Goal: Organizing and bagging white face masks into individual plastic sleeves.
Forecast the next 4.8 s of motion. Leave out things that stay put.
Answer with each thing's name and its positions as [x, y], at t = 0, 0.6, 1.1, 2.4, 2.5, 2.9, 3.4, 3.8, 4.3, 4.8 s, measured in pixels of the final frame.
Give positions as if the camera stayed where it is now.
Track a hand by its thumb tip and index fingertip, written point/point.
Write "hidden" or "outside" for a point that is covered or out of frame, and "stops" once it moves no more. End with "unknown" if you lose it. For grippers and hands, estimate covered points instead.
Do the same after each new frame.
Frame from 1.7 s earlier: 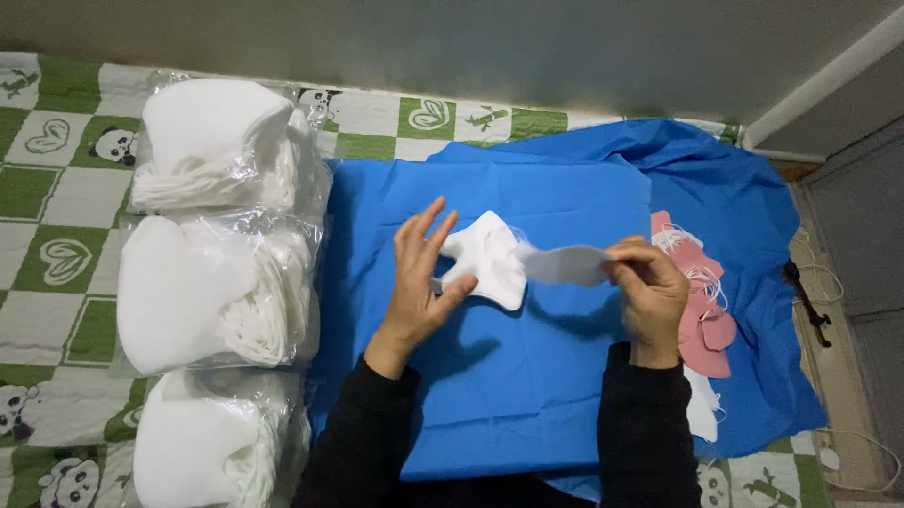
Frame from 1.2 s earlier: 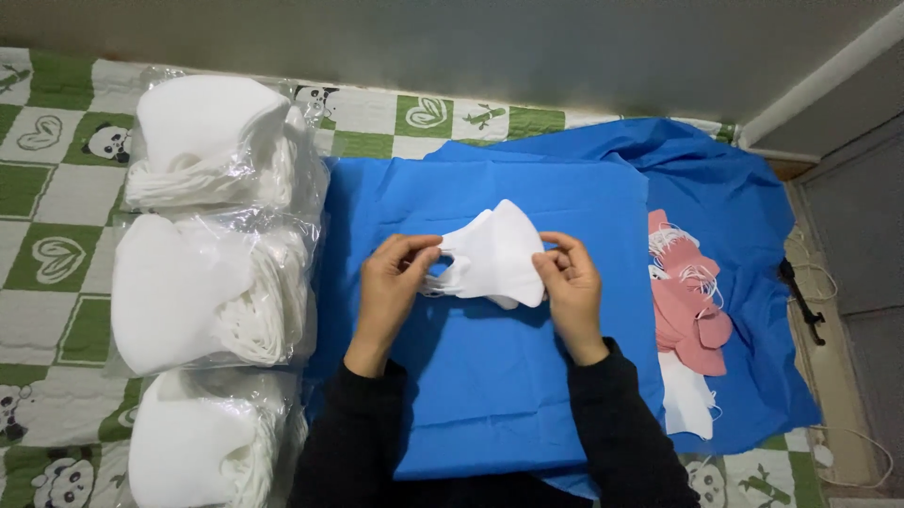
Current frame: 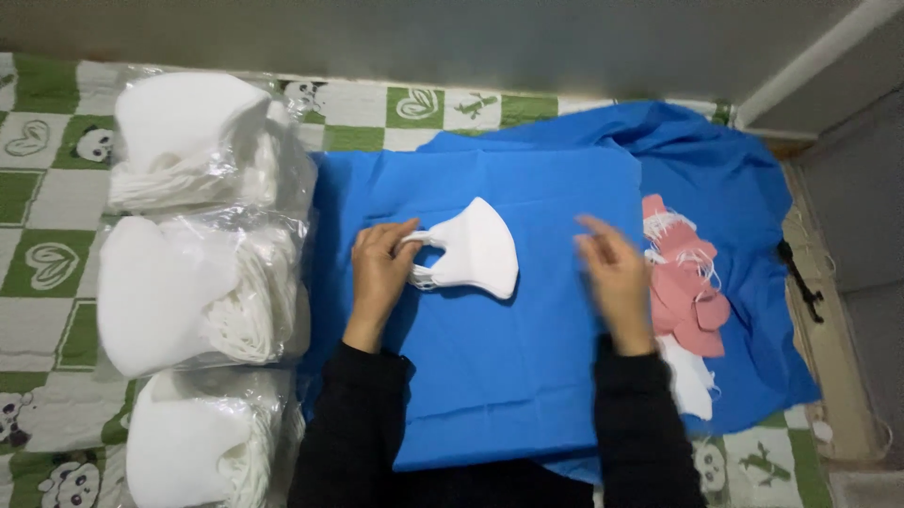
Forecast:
stack of white face masks: [473, 251] [512, 250] [513, 244] [476, 258] [471, 258] [466, 253] [466, 253] [470, 269] [469, 262] [472, 260]
white face mask: [689, 378] [683, 368] [674, 359] [575, 253] [571, 250] [574, 260] [520, 286] [475, 256] stops
left hand: [419, 250]/[418, 225] [424, 253]/[419, 221] [417, 253]/[412, 224] [423, 251]/[409, 219] [421, 249]/[405, 217] [421, 249]/[402, 210] [479, 315]/[482, 261] [411, 247]/[412, 227] [415, 256]/[414, 230] [420, 261]/[409, 227]
right hand: [579, 241]/[581, 221] [657, 378]/[704, 376] [653, 373]/[697, 357] [562, 292]/[603, 235] [574, 279]/[603, 238] [584, 281]/[595, 259] [563, 285]/[569, 239] [515, 258]/[508, 228] [506, 261]/[504, 235] [563, 241]/[569, 220]

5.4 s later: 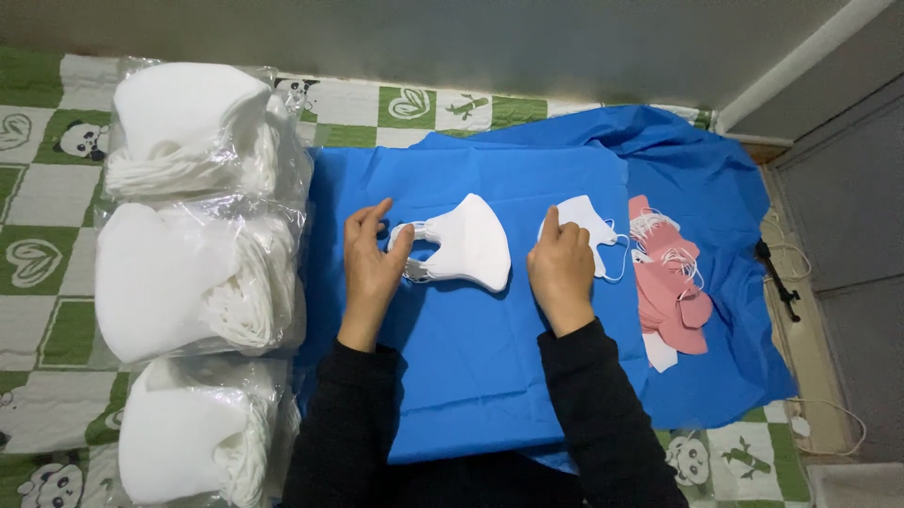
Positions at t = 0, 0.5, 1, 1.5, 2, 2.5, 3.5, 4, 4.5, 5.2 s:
stack of white face masks: [468, 244] [468, 244] [468, 244] [465, 245] [467, 245] [468, 243] [484, 262] [492, 263] [490, 281] [498, 285]
white face mask: [581, 227] [558, 237] [486, 243] [467, 239] [472, 241] hidden hidden hidden hidden hidden
left hand: [412, 231]/[390, 201] [432, 236]/[412, 192] [438, 245]/[427, 206] [398, 239]/[413, 212] [405, 252]/[413, 214] [445, 215]/[416, 202] [463, 271]/[474, 264] [469, 311]/[472, 291] [485, 311]/[480, 255] [503, 306]/[494, 251]
right hand: [545, 244]/[554, 208] [614, 267]/[594, 230] [533, 262]/[529, 241] [507, 251]/[500, 231] [506, 251]/[511, 224] [490, 254]/[512, 223] [508, 269]/[521, 217] [507, 276]/[528, 212] [498, 296]/[490, 256] [510, 315]/[520, 251]

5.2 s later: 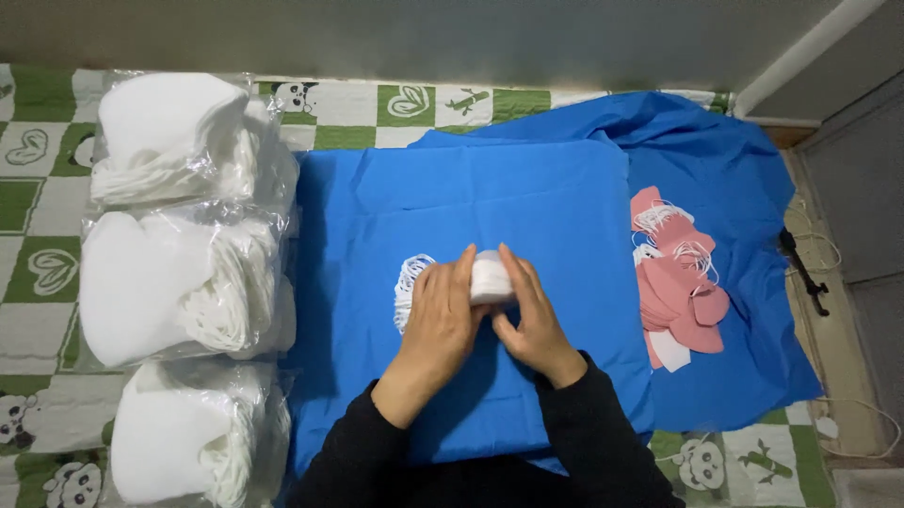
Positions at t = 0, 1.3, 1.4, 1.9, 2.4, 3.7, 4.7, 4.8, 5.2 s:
stack of white face masks: [480, 279] [477, 309] [481, 312] [482, 315] [461, 313] stops
clear plastic sleeve: hidden hidden hidden hidden hidden [710, 479] [550, 275] [545, 268] [497, 230]
spare clear plastic sleeves: hidden hidden hidden hidden hidden hidden [591, 378] [591, 378] [742, 375]
left hand: [488, 300]/[473, 245] [474, 319]/[477, 268] [476, 319]/[479, 268] [470, 336]/[470, 270] [414, 322]/[408, 299] [405, 301]/[391, 267] [483, 277]/[483, 265] [473, 270]/[473, 259] [431, 242]/[430, 228]
right hand: [498, 310]/[503, 245] [466, 343]/[500, 277] [476, 340]/[517, 275] [489, 335]/[493, 295] [477, 305]/[499, 267] [750, 493]/[748, 474] [627, 357]/[622, 321] [634, 358]/[630, 322] [808, 379]/[830, 353]

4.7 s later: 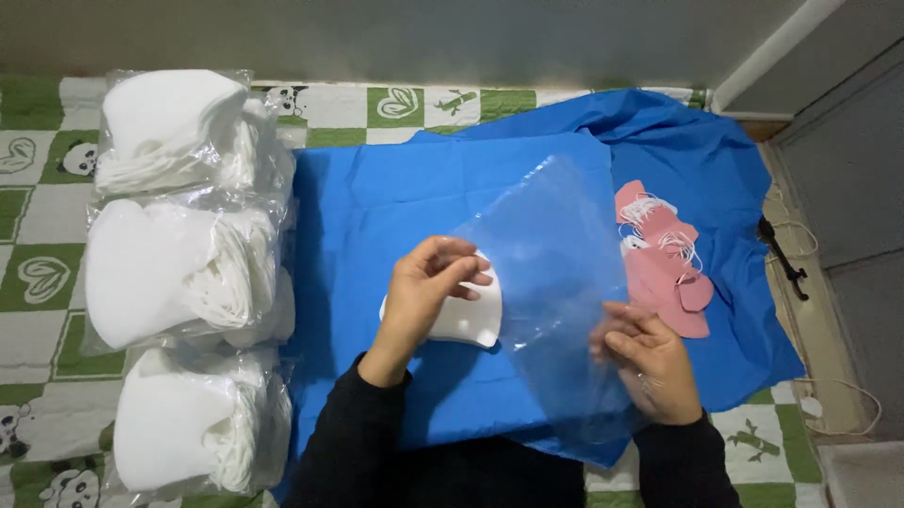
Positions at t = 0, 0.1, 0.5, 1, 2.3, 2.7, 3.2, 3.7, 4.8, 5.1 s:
stack of white face masks: [465, 310] [465, 310] [465, 310] [465, 310] [465, 310] [465, 310] [450, 298] [452, 299] [442, 273] [444, 271]
clear plastic sleeve: [537, 261] [531, 254] [485, 219] [430, 197] [404, 180] [404, 189] [413, 192] [416, 193] [429, 193] [433, 191]
spare clear plastic sleeves: [579, 360] [579, 360] [721, 354] [678, 413] hidden hidden hidden hidden hidden hidden
left hand: [473, 263]/[473, 252] [463, 257]/[463, 248] [422, 232]/[420, 219] [362, 197]/[361, 186] [393, 206]/[385, 179] [417, 240]/[414, 204] [413, 236]/[418, 206] [409, 229]/[421, 210] [423, 224]/[427, 218] [429, 233]/[432, 226]
right hand: [612, 338]/[606, 304] [619, 338]/[614, 305] [781, 353]/[800, 327] [703, 438]/[696, 450] [443, 231]/[428, 213] [479, 263]/[493, 234] [462, 304]/[497, 253] [455, 300]/[482, 273] [454, 271]/[442, 245] [453, 267]/[444, 240]

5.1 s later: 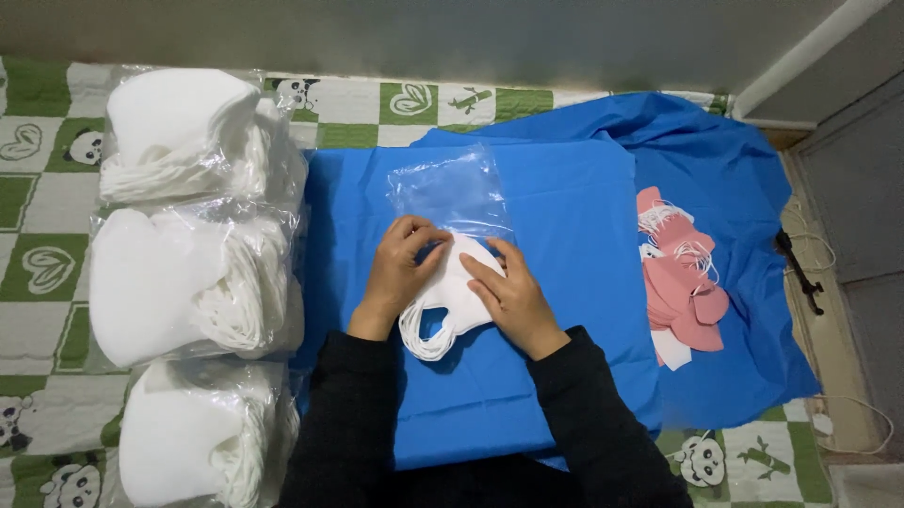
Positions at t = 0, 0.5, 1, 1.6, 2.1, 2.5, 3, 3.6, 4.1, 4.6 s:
stack of white face masks: [459, 286] [458, 285] [462, 271] [467, 246] [472, 228] [476, 217] [468, 208] stops
left hand: [444, 246]/[448, 239] [444, 249]/[444, 244] [422, 251]/[425, 241] [424, 242]/[421, 237] [424, 239]/[424, 234] [422, 237]/[434, 233] [422, 241]/[420, 232] [421, 246]/[416, 231] [419, 242]/[418, 234] [420, 247]/[422, 244]
right hand: [468, 282]/[460, 254] [466, 330]/[463, 269] [475, 310]/[459, 271] [478, 279]/[453, 248] [474, 268]/[445, 228] [464, 258]/[450, 214] [478, 243]/[467, 205] [469, 243]/[455, 207] [454, 260]/[450, 211] [457, 238]/[437, 200]

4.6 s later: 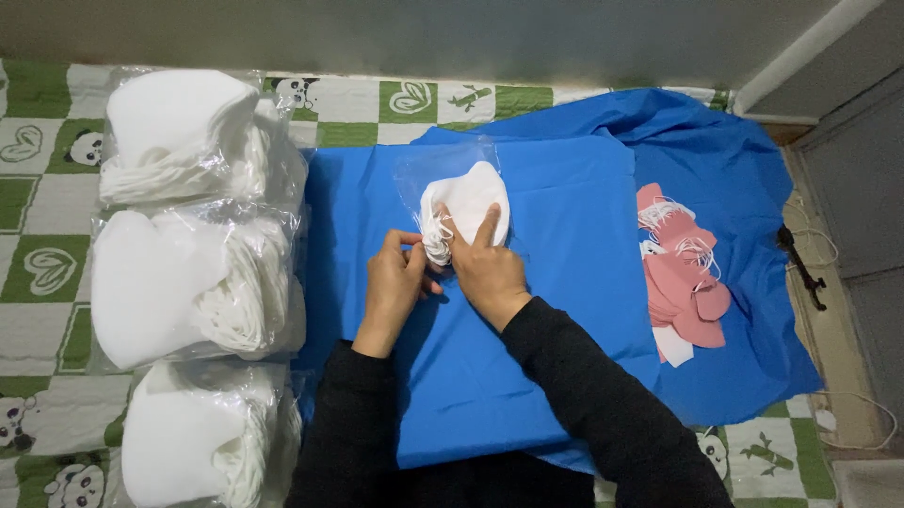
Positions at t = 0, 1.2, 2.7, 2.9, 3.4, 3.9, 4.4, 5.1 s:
left hand: [422, 248]/[424, 245] [436, 262]/[446, 227] [444, 257]/[426, 225] [441, 256]/[428, 229] [432, 248]/[428, 235] [428, 243]/[424, 240] [426, 242]/[420, 237] [448, 289]/[448, 249]
right hand: [459, 238]/[438, 200] [477, 267]/[464, 254] [482, 271]/[477, 259] [488, 248]/[494, 212] [473, 234]/[463, 207] [472, 233]/[466, 211] [470, 235]/[467, 212] [535, 274]/[492, 243]

